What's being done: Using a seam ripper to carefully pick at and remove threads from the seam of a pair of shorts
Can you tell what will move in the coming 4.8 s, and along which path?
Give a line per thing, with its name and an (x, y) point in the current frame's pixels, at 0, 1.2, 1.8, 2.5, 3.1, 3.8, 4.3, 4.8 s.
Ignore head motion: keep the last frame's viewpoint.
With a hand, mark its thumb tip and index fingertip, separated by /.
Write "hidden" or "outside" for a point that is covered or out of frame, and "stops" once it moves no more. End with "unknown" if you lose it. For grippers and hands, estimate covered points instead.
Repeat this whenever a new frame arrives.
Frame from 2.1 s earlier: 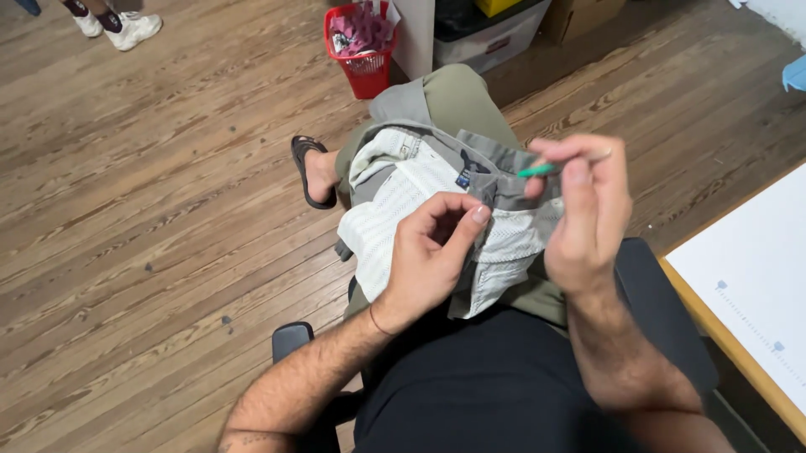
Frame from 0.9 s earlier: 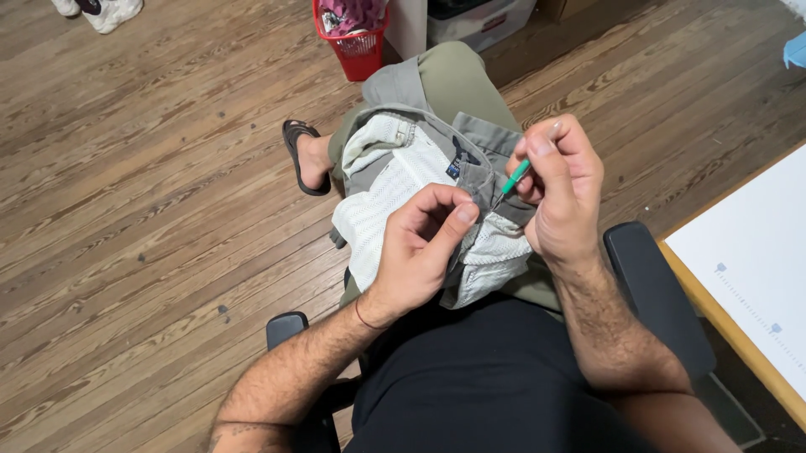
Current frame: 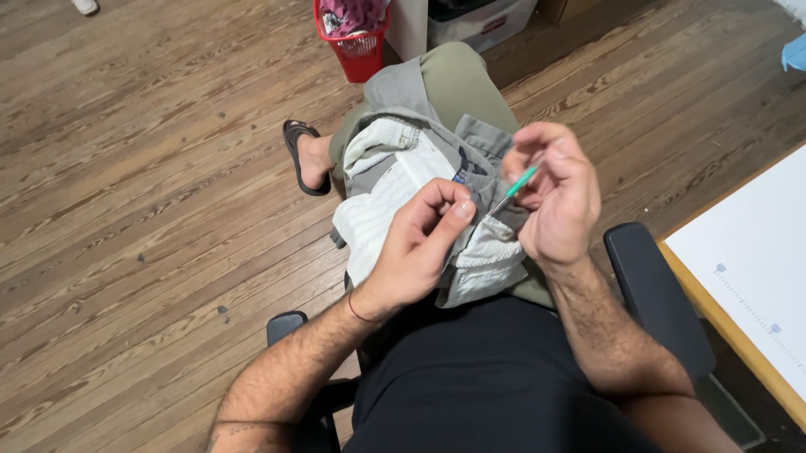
green seam ripper: (524, 180) (505, 182) (507, 175) (537, 120) (537, 149) (482, 37) (446, 32) (438, 42)
gray shorts with white mesh lining: (428, 186) (422, 182) (423, 177) (434, 181) (409, 172) (447, 145) (437, 115) (426, 103)
left hand: (467, 205)/(472, 207) (463, 206)/(471, 208) (456, 198)/(462, 198) (478, 178)/(478, 183) (476, 174)/(462, 158) (432, 99)/(427, 72) (420, 87)/(404, 80) (410, 75)/(400, 69)
right hand: (549, 150)/(521, 134) (521, 149)/(500, 153) (525, 146)/(505, 139) (565, 96)/(545, 100) (566, 182)/(559, 150) (527, 14)/(496, 16) (475, 10)/(457, 17) (446, 20)/(433, 26)

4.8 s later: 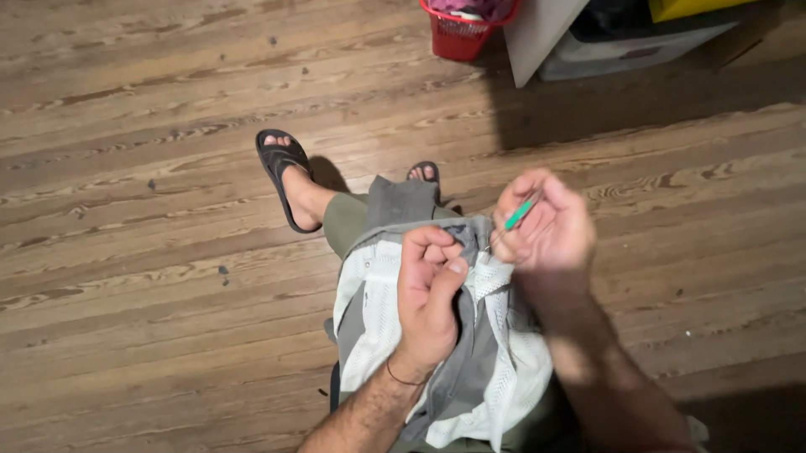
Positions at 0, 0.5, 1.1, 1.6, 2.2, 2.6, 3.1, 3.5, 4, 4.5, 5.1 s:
green seam ripper: (520, 214) (537, 232) (508, 224) (502, 222) (501, 216) (504, 196) (486, 219) (487, 216) (486, 226) (496, 226) (563, 285)
gray shorts with white mesh lining: (463, 321) (467, 305) (465, 314) (461, 315) (472, 320) (464, 312) (462, 315) (460, 318) (468, 327) (469, 323) (477, 321)
left hand: (459, 260)/(448, 244) (467, 259)/(449, 248) (454, 260)/(440, 251) (452, 264)/(440, 258) (473, 270)/(466, 281) (445, 258)/(448, 279) (444, 265)/(444, 282) (445, 265)/(444, 283) (475, 283)/(456, 290) (473, 246)/(455, 269) (460, 269)/(461, 281)
right hand: (547, 183)/(523, 191) (580, 198)/(552, 212) (534, 183)/(513, 195) (521, 184)/(501, 191) (498, 201)/(475, 172) (515, 187)/(493, 146) (494, 199)/(490, 150) (491, 193)/(493, 150) (488, 202)/(485, 167) (492, 203)/(504, 175) (552, 292)/(557, 271)

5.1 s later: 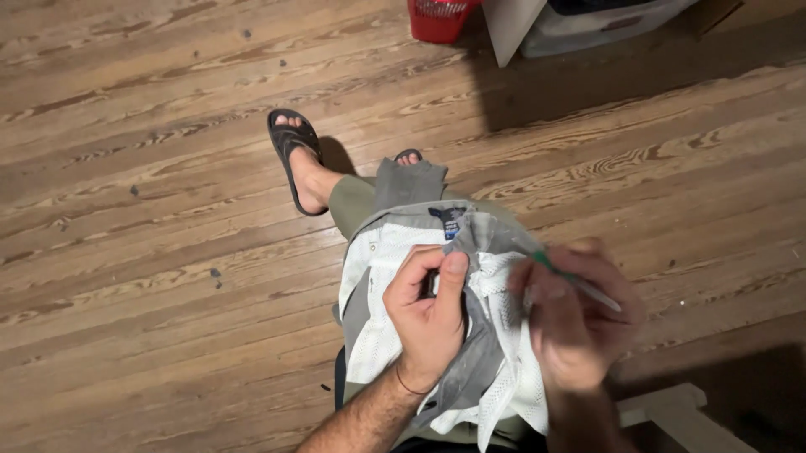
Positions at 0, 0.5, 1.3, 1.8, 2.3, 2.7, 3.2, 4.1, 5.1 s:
green seam ripper: (560, 273) (504, 312) (486, 306) (488, 307) (484, 283) (581, 216) (522, 223) (534, 251) (529, 273)
left hand: (456, 256)/(457, 268) (433, 247)/(445, 261) (433, 260)/(440, 277) (440, 260)/(443, 278) (444, 261)/(447, 271) (478, 248)/(471, 259) (445, 248)/(455, 257) (449, 270)/(461, 274) (456, 254)/(456, 269)
right hand: (548, 281)/(555, 259) (485, 293)/(490, 294) (467, 291)/(483, 293) (467, 290)/(483, 297) (466, 268)/(483, 272) (562, 208)/(561, 205) (538, 205)/(508, 216) (536, 252)/(514, 252) (517, 280)/(512, 261)

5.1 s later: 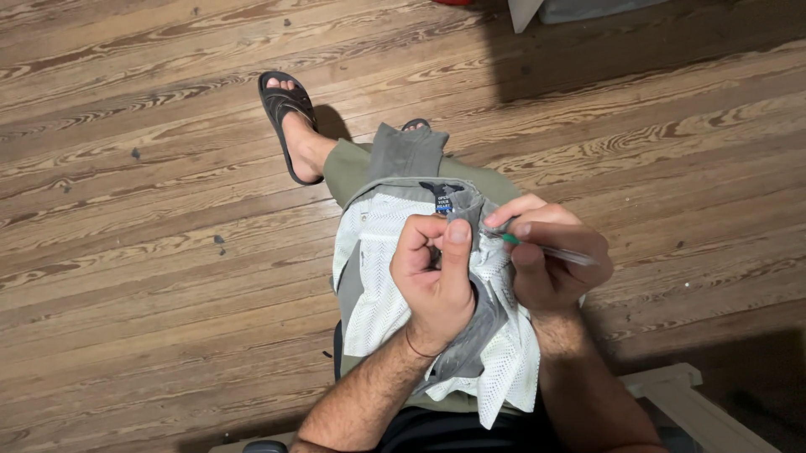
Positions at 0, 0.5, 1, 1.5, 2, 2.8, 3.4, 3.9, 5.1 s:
green seam ripper: (531, 245) (529, 223) (509, 197) (497, 205) (478, 203) (463, 207) (455, 215) (454, 215) (453, 205)
gray shorts with white mesh lining: (472, 271) (460, 268) (464, 268) (469, 274) (461, 274) (458, 274) stops
left hand: (457, 227)/(458, 241) (472, 223)/(468, 231) (448, 234)/(454, 241) (444, 248)/(450, 252) (440, 250)/(448, 254) (427, 251)/(439, 257) (425, 250)/(436, 257) (420, 250)/(432, 254) (416, 254)/(422, 253)
right hand: (519, 253)/(515, 233) (529, 221)/(523, 222) (524, 196)/(530, 181) (519, 167)/(494, 182) (484, 169)/(466, 186) (464, 177)/(452, 138) (447, 188)/(440, 152) (446, 185)/(437, 155) (452, 173)/(445, 148)

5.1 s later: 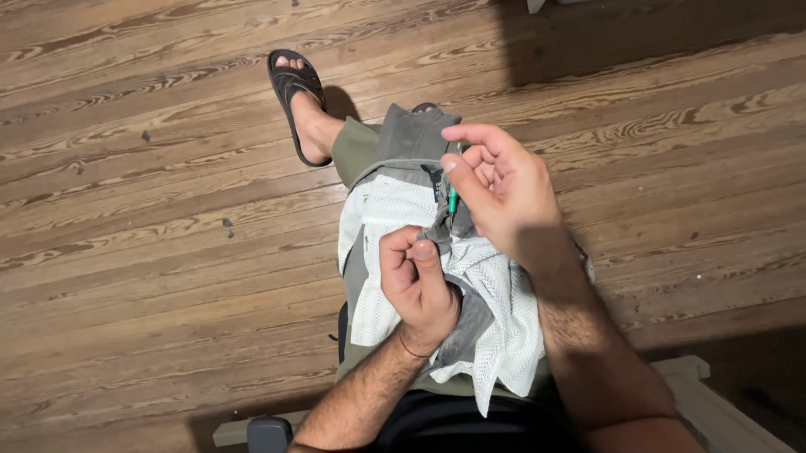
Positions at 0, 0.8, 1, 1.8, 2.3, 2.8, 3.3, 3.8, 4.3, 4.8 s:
green seam ripper: (453, 194) (493, 167) (554, 144) (500, 173) (501, 177) (508, 181) (537, 165) (560, 133) (511, 155) (506, 168)
gray shorts with white mesh lining: (453, 262) (466, 267) (467, 254) (465, 257) (469, 260) (466, 260) (471, 259) (464, 251) (463, 231) (470, 243)
left hand: (417, 243)/(423, 243) (469, 234)/(451, 227) (523, 242)/(470, 205) (458, 207)/(464, 212) (463, 212)/(465, 215) (464, 204)/(468, 208) (479, 204)/(478, 199) (473, 192)/(469, 190) (465, 183)/(463, 180) (462, 193)/(464, 189)
right hand: (452, 161)/(446, 135) (508, 137)/(515, 93) (591, 106)/(611, 65) (515, 139)/(523, 108) (512, 141)/(524, 120) (512, 154)/(524, 124) (569, 130)/(539, 141) (589, 95)/(564, 108) (512, 118)/(511, 140) (497, 132)/(498, 134)

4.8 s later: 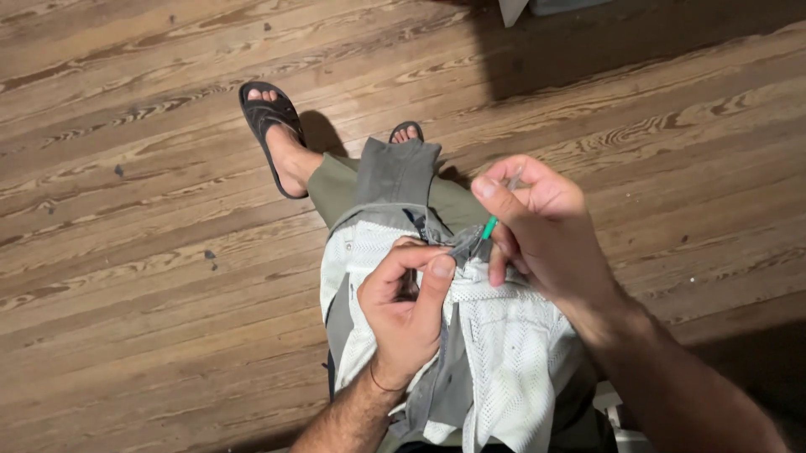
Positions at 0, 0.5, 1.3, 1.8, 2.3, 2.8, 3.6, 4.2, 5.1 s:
green seam ripper: (494, 220) (493, 222) (490, 225) (492, 219) (496, 222) (490, 223) (481, 229) (483, 229) (479, 237)
left hand: (448, 255)/(450, 249) (452, 260)/(451, 254) (449, 269)/(447, 266) (449, 272)/(466, 258) (463, 280)/(460, 258) (451, 270)/(445, 271) (450, 282)/(441, 275) stops
right hand: (482, 185)/(483, 183) (477, 184)/(479, 185) (477, 187)/(494, 215) (477, 181)/(493, 208) (486, 172)/(493, 203) (478, 182)/(495, 197) (465, 190)/(485, 211) (470, 190)/(491, 208) (463, 203)/(482, 221)

